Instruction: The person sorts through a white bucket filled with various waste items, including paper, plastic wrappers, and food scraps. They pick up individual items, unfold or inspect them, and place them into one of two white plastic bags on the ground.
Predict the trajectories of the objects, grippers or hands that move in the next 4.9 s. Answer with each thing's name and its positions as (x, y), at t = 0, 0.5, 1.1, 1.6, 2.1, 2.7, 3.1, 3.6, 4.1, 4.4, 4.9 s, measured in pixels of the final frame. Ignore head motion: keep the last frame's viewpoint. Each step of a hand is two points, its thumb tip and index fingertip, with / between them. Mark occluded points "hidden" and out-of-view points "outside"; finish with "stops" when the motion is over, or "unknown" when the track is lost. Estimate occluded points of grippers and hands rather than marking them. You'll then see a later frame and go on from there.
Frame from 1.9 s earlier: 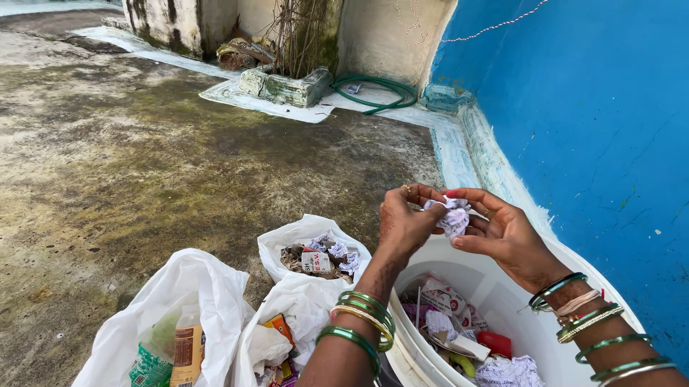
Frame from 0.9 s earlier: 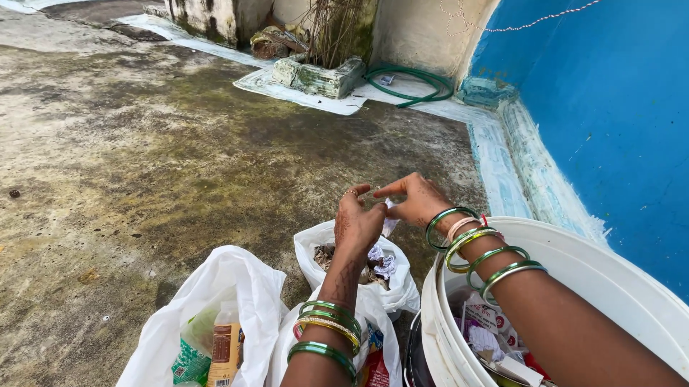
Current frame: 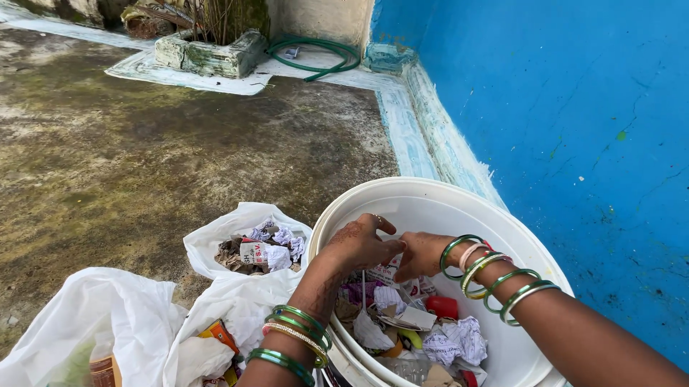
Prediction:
purple and orange snack wrapper: (363, 290) (386, 257) (422, 205) (407, 217) (326, 209) (261, 260) (224, 286) hidden hidden hidden (201, 327)
left hand: (402, 247)/(386, 232) (394, 252)/(377, 236) (391, 177)/(372, 167) (378, 205)/(369, 181) (316, 207)/(312, 175) (221, 246)/(248, 236) (213, 285)/(216, 270) (215, 325)/(204, 308) (205, 299)/(214, 278) (277, 199)/(281, 186) (413, 230)/(412, 220)
right hand: (398, 280)/(387, 268) (383, 296)/(391, 295) (455, 215)/(447, 195) (454, 186)/(421, 165) (336, 214)/(343, 171) (299, 245)/(283, 237) (240, 279)/(227, 272) (216, 349)/(207, 348) (218, 316)/(217, 303) (253, 234)/(249, 202) (383, 266)/(378, 241)

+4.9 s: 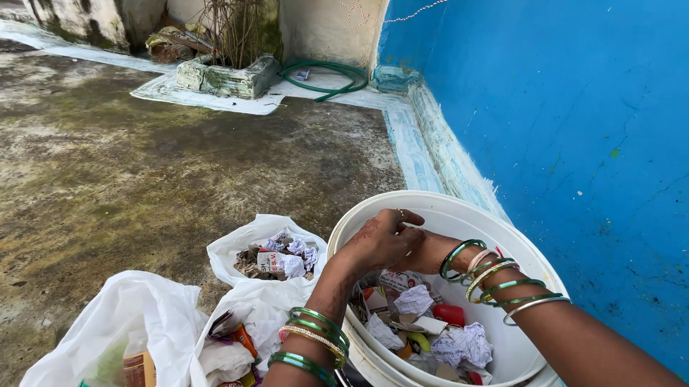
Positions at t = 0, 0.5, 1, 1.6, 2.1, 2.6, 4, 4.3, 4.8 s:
clear plastic bag with red print: (399, 282) (399, 282) (417, 210) (403, 196) (443, 221) (468, 191) (434, 201) (420, 204) (425, 194)
left hand: (418, 233)/(418, 224) (412, 243)/(406, 227) (429, 244)/(396, 185) (411, 178)/(404, 172) (421, 252)/(425, 219) (455, 228)/(414, 168) (422, 190)/(413, 158) (423, 220)/(427, 213) (411, 203)/(407, 168)
right hand: (391, 268)/(387, 245) (424, 280)/(403, 275) (458, 198)/(450, 181) (418, 224)/(440, 160) (483, 168)/(474, 166) (466, 128)/(451, 117) (426, 212)/(435, 178) (412, 219)/(421, 183) (481, 184)/(420, 184)

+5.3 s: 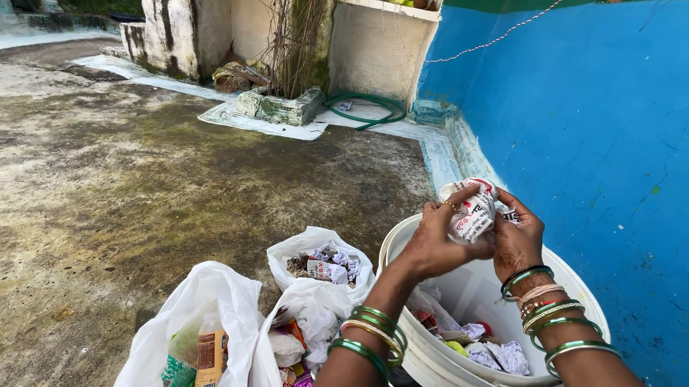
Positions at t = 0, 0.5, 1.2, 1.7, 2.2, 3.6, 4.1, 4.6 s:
clear plastic bag with red print: (474, 210) (444, 205) (295, 294) (312, 313) hidden (299, 335) stops
white tissue piece: (427, 303) (427, 303) (427, 303) (427, 303) (427, 303) (423, 293) (446, 251) (469, 225)
left hand: (487, 242)/(477, 188) (436, 225)/(418, 201) (269, 334)/(271, 287) (282, 337)/(284, 275) (300, 304)/(293, 284) (438, 264)/(421, 256) (447, 242)/(421, 231) (454, 214)/(461, 203)
right hand: (490, 208)/(490, 191) (448, 208)/(452, 183) (312, 321)/(292, 283) (293, 364)/(273, 340) (297, 324)/(289, 293) (434, 306)/(423, 284) (458, 236)/(451, 236) (477, 225)/(461, 211)

